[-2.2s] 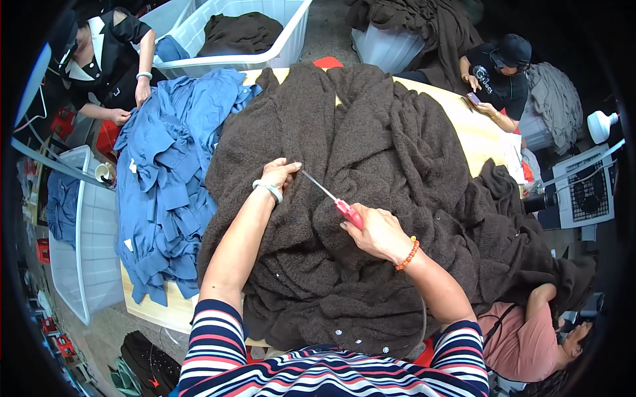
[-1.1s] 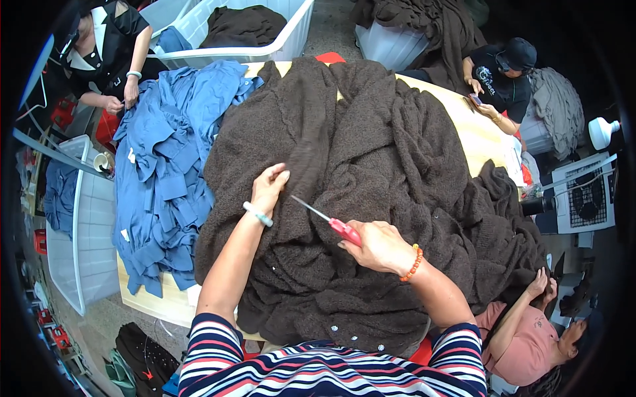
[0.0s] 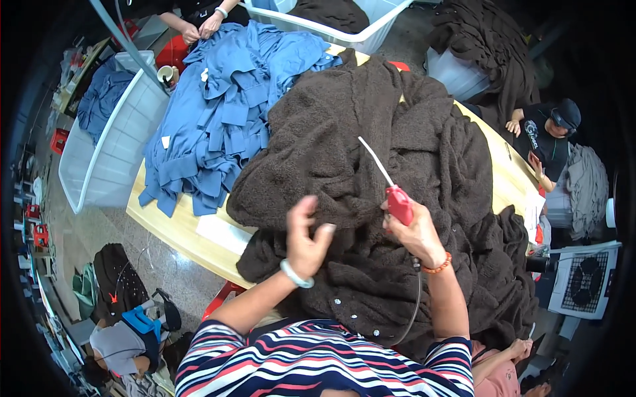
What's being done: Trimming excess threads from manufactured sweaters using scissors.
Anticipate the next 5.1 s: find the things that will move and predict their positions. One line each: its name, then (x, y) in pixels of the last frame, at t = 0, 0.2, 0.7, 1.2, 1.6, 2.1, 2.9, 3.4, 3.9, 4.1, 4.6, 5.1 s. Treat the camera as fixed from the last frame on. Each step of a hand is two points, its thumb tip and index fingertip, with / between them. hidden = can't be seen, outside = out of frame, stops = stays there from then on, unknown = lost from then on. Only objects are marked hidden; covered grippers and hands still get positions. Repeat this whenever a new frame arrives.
red-handled air blow gun with hose: (399, 204) (425, 222) (342, 183) (387, 169) (430, 272) (403, 282) (390, 268) (376, 276) (448, 344) stops
dark brown buttoned knit cardigan: (313, 159) (324, 158) (314, 143) (353, 124) (357, 172) (342, 168) (341, 161) (365, 160) stops
left hand: (325, 225)/(307, 199) (249, 212)/(245, 213) (220, 197)/(232, 189) (216, 89)/(221, 80) (323, 279)/(324, 266) (348, 225)/(353, 210) (340, 206)/(342, 197) (332, 214)/(336, 202) stops
right hand: (390, 218)/(386, 207) (407, 234)/(403, 223) (331, 201)/(351, 191) (374, 194)/(373, 178) (418, 278)/(420, 271) (397, 288)/(405, 282) (387, 274)/(396, 271) (377, 288)/(385, 285) (441, 347)/(450, 341) (442, 346)/(448, 346) (440, 345)/(448, 344) (437, 346)/(443, 345)

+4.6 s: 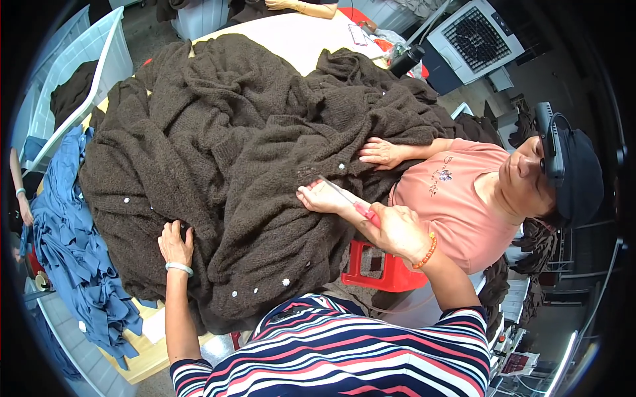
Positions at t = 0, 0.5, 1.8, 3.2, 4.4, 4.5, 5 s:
red-handled air blow gun with hose: (368, 214) (366, 219) (240, 263) (219, 233) (196, 232) (204, 241) (253, 229)
dark brown buttoned knit cardigan: (149, 177) (149, 177) (135, 208) (136, 198) (144, 195) (145, 197) (144, 202)
left hand: (189, 231)/(178, 222) (187, 228)/(176, 223) (180, 272)/(176, 272) (167, 220)/(166, 212) (147, 217)/(147, 216) (149, 222)/(148, 218) (188, 265)/(182, 260)
right hand: (364, 224)/(373, 214) (360, 229)/(369, 220) (244, 271)/(248, 259) (220, 241)/(227, 231) (202, 240)/(208, 229) (209, 248)/(214, 237) (254, 237)/(262, 227)

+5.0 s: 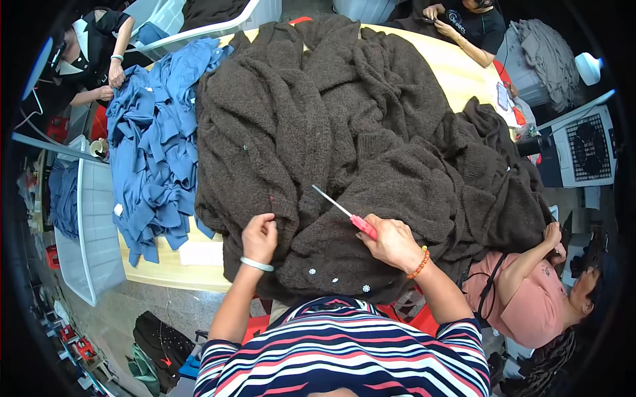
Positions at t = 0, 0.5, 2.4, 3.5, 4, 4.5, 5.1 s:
red-handled air blow gun with hose: (363, 227) (301, 193) hidden (405, 332) (385, 383) (252, 354) (271, 352)
dark brown buttoned knit cardigan: (263, 144) (261, 151) (194, 236) (370, 225) stops
red plastic stool: (254, 326) (254, 326) (254, 326) (254, 326) (254, 326) (285, 340) (284, 336)
left hand: (273, 222)/(270, 214) (263, 231)/(262, 223) unknown
right hand: (360, 235)/(370, 230) (311, 205)/(320, 191) (294, 222)/(274, 180) (399, 342)/(404, 343) (385, 378)/(379, 379) (253, 347)/(244, 349) (270, 347)/(262, 347)

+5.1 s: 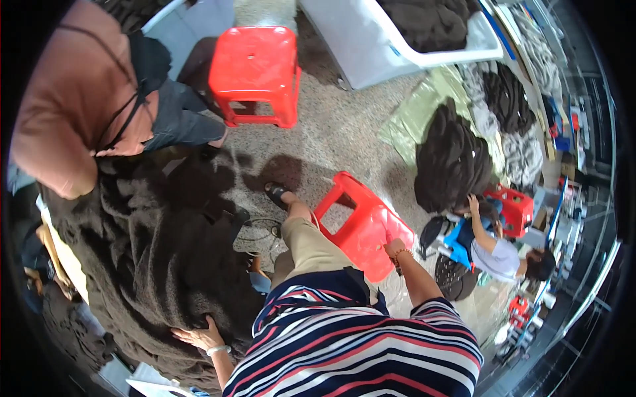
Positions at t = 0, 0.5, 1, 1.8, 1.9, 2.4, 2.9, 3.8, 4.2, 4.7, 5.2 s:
red-handled air blow gun with hose: (390, 238) (306, 176) (274, 175) (314, 297) (326, 313) (348, 325) (341, 328) (322, 333) (323, 331) hidden hidden
red plastic stool: (366, 228) (350, 275) stops
left hand: (203, 315)/(173, 324) (221, 320)/(185, 328) (277, 330)/(257, 336) (315, 311)/(312, 301) (329, 324)/(327, 317) (339, 316)/(338, 313) (332, 284)/(331, 276) (325, 311)/(315, 319) (327, 330)/(321, 328) (329, 333)/(320, 330) (335, 311)/(329, 311)
right hand: (381, 244)/(387, 250) (311, 179)/(306, 171) (281, 166)/(275, 164) (287, 259)/(281, 265) (271, 229)/(267, 230) (297, 274)/(296, 278) (327, 308)/(322, 306) (377, 343)/(370, 344) (371, 330)/(368, 336) (341, 301)/(335, 304) (323, 294)/(316, 297)

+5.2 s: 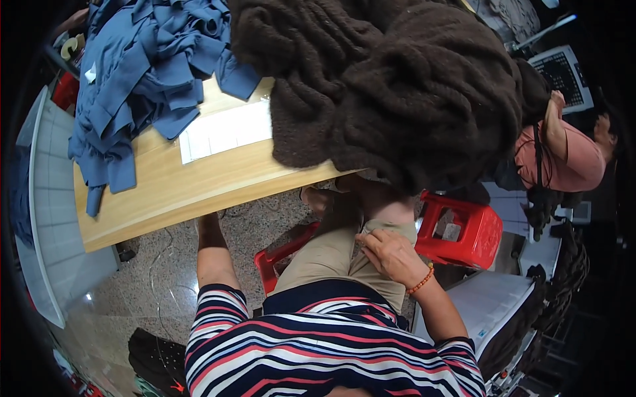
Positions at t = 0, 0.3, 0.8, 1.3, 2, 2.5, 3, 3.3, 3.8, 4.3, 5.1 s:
dark brown buttoned knit cardigan: (432, 99) (432, 99) (432, 99) (441, 78) (397, 63) (431, 34) (474, 64) (515, 47) (597, 186) (550, 189) (558, 237)
left hand: (195, 217)/(192, 206) (197, 188)/(205, 177) (357, 231)/(359, 210) (405, 136)/(413, 137) (275, 116)/(262, 138) (355, 19)/outside (364, 58)/(365, 32) outside unknown
right hand: (365, 251)/(361, 238) (389, 231)/(388, 217) (476, 151)/(506, 126) (460, 107)/(470, 81) (433, 82)/(427, 69) (513, 47)/(503, 39) (564, 50)/(556, 39) unknown

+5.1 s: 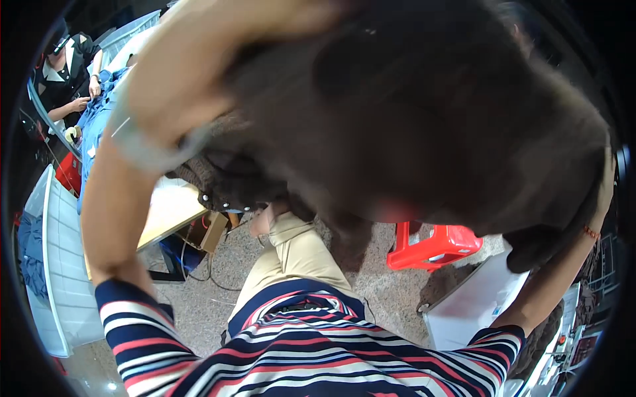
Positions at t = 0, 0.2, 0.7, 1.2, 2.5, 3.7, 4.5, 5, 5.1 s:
dark brown buttoned knit cardigan: (417, 124) (324, 250) (295, 255) (289, 262) (282, 253) (290, 244) (281, 252) stops
left hand: (213, 97)/(262, 56) (197, 278)/(202, 270) (256, 243)/(250, 237) (230, 263)/(231, 251) (238, 281)/(231, 279) (267, 289)/(271, 271) (249, 280)/(255, 274) (233, 310)/(238, 306) (226, 309)/(228, 306)
right hand: (584, 157)/(586, 139) (451, 218)/(446, 207) (315, 208)/(315, 192) (340, 237)/(337, 226) (308, 235)/(303, 231) (351, 268)/(345, 256) (318, 285)/(319, 275) (306, 287)/(291, 269) (313, 297)/(297, 278)

